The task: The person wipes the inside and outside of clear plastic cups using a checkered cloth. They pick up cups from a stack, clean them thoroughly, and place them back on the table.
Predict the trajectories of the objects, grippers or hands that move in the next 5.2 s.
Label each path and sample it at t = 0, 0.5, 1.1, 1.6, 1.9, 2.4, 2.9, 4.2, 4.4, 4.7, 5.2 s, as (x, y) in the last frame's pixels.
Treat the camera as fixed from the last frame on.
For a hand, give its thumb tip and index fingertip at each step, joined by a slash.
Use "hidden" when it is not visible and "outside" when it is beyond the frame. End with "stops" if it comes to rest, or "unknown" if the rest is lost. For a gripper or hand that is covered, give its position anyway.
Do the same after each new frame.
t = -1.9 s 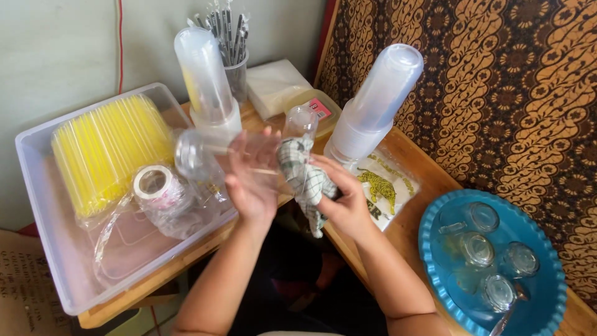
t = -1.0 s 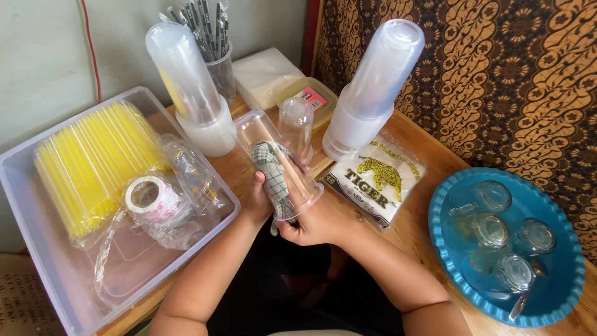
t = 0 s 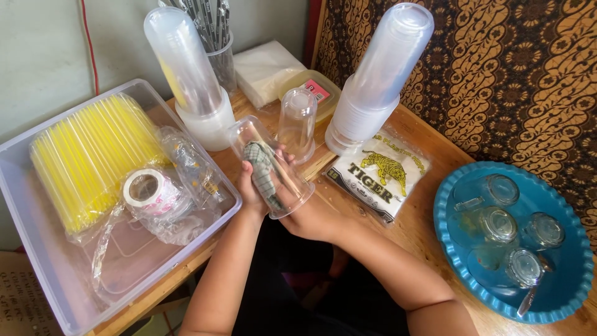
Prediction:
clear plastic cup: (270, 167) (263, 166) (262, 170) (281, 173) (284, 169) (273, 184) (278, 174) (267, 172) (271, 170) (265, 177) (268, 172)
checkered cloth: (263, 174) (269, 176) (259, 171) (263, 153) (269, 158) (261, 171) (256, 158) (255, 158) (260, 158) (255, 172) (255, 158)
left hand: (246, 169)/(277, 148) (228, 161)/(261, 131) (228, 167)/(260, 136) (277, 171)/(282, 147) (255, 169)/(282, 146) (241, 178)/(274, 144) (252, 174)/(285, 147) (233, 160)/(272, 142) (225, 161)/(260, 132) (227, 169)/(261, 136) (235, 157)/(279, 150)
right hand: (274, 190)/(262, 162) (271, 207)/(273, 169) (270, 206)/(267, 175) (275, 190)/(264, 173) (296, 186)/(280, 157) (271, 197)/(269, 168) (271, 195)/(263, 172) (267, 194)/(252, 182) (271, 196)/(259, 178) (270, 211)/(260, 172) (267, 198)/(252, 182)

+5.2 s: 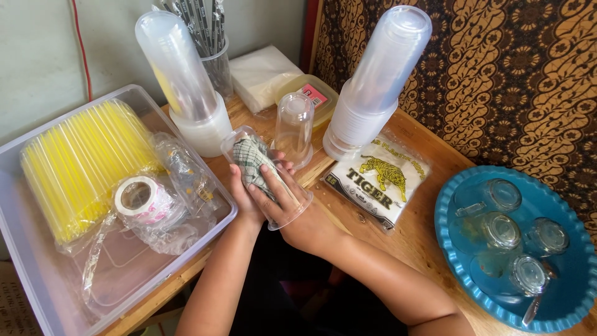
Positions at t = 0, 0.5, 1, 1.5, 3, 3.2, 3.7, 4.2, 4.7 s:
clear plastic cup: (266, 177) (266, 176) (268, 174) (273, 170) (272, 170) (264, 166) (262, 163) (263, 169) (263, 172)
checkered cloth: (253, 164) (259, 179) (257, 166) (262, 159) (260, 162) (263, 175) (272, 181) (342, 222) (310, 191)
left hand: (233, 162)/(278, 155) (233, 171)/(262, 139) (242, 176)/(279, 155) (251, 170)/(276, 150) (251, 171)/(284, 155) (241, 165)/(277, 149) (234, 166)/(274, 140) (254, 182)/(254, 143) (256, 182)/(260, 134)
right hand: (265, 205)/(250, 189) (263, 242)/(264, 169) (257, 223)/(253, 183) (268, 199)/(251, 181) (270, 216)/(257, 182) (270, 215)/(258, 189) (273, 210)/(267, 195) (389, 260)/(351, 235) (338, 212)/(314, 204)

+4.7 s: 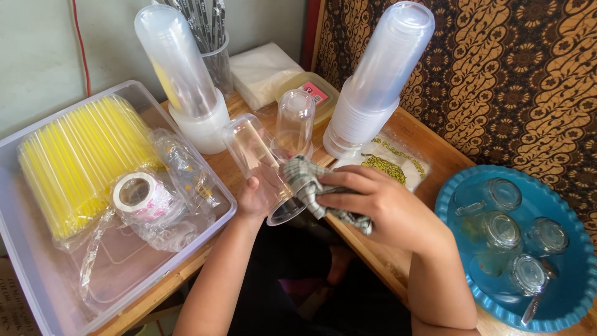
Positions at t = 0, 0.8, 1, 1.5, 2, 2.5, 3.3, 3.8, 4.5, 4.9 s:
clear plastic cup: (264, 169) (297, 191) (286, 183) (268, 168) (284, 181) (304, 205) (293, 200) (291, 193) stops
checkered cloth: (312, 188) (313, 156) (302, 186) (284, 185) (300, 172) (330, 180) (302, 198) (306, 196) (310, 205) (304, 199)
left hand: (257, 179)/(260, 131) (296, 210)/(315, 165) (312, 192)/(318, 171) (253, 164)/(288, 158) (279, 196)/(275, 143) (306, 213)/(318, 185) (293, 200)/(281, 173) (297, 201)/(280, 168) (297, 202)/(279, 167) (296, 205)/(276, 163)
right hand: (340, 209)/(315, 200) (320, 200)/(311, 180) (317, 226)/(299, 211) (294, 204)/(284, 159) (284, 210)/(297, 145) (319, 192)/(319, 138) (312, 219)/(293, 189) (325, 221)/(298, 187) (331, 230)/(294, 200) (317, 226)/(292, 178)

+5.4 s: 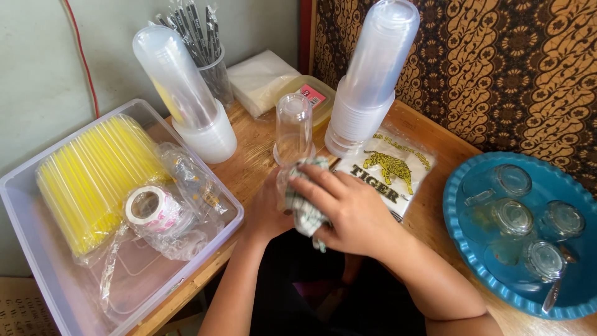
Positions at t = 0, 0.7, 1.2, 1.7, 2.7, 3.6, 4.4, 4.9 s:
clear plastic cup: (293, 193) (297, 196) (300, 199) (304, 218) (278, 178) (284, 188) (290, 186) (282, 181)
checkered cloth: (307, 200) (313, 196) (315, 190) (321, 224) (301, 183) (311, 189) (324, 180) (307, 195)
left hand: (305, 210)/(280, 166) (317, 222)/(295, 166) (316, 228)/(291, 172) (317, 239)/(313, 190) (291, 192)/(272, 162) (292, 205)/(277, 165) (283, 198)/(282, 166) (277, 200)/(271, 167)
right hand: (317, 220)/(289, 178) (332, 212)/(299, 184) (336, 208)/(302, 186) (311, 240)/(302, 192) (290, 194)/(300, 148) (302, 199)/(305, 156) (331, 189)/(318, 147) (306, 188)/(300, 156)

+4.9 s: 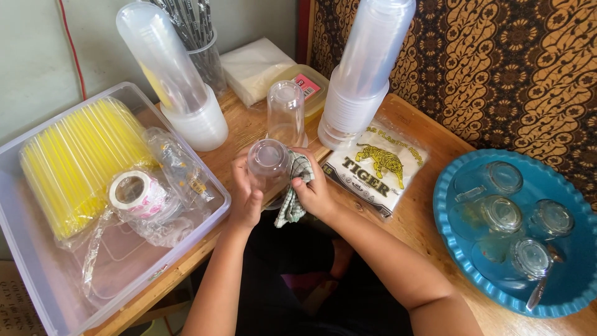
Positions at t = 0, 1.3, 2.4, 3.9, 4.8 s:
clear plastic cup: (270, 172) (268, 169) (271, 169) (285, 79) (294, 106)
checkered cloth: (296, 187) (295, 189) (300, 183) (279, 199) (281, 201)
left hand: (263, 190)/(260, 157) (292, 195)/(255, 158) (292, 195)/(250, 154) (307, 89)/(260, 59) (315, 115)/(277, 84)
right hand: (295, 179)/(291, 147) (289, 171)/(285, 145) (305, 169)/(291, 141) (272, 213)/(266, 181) (270, 211)/(277, 188)

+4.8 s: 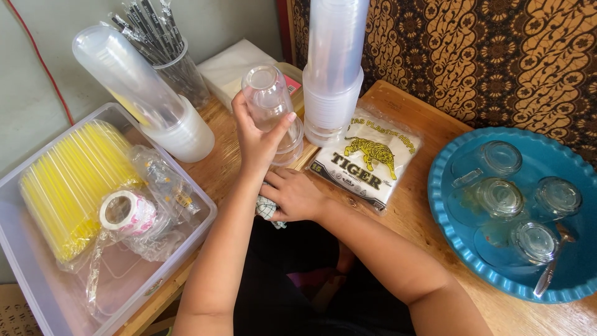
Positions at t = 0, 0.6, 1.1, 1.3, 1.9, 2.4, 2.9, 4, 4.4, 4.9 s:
clear plastic cup: (271, 107) (275, 115) (279, 122) (280, 124) stops
checkered cloth: (267, 205) (266, 205) (265, 206) (266, 206) (252, 205) (242, 205) (210, 203) stops
left hand: (293, 114)/(250, 87) (295, 121)/(255, 93) (300, 132)/(259, 105) (298, 135)/(247, 98) (146, 85)/(72, 78) (187, 103)/(150, 91) (198, 128)/(153, 98) (198, 125)/(151, 108) (198, 145)/(152, 107) (205, 126)/(149, 108)
right hand: (259, 216)/(264, 192) (259, 218)/(262, 192) (259, 218)/(261, 193) (260, 217)/(259, 191) (261, 220)/(249, 185) (264, 210)/(244, 187) (188, 170)/(216, 115) (185, 168)/(199, 115) (186, 171)/(196, 108) (191, 171)/(205, 118)

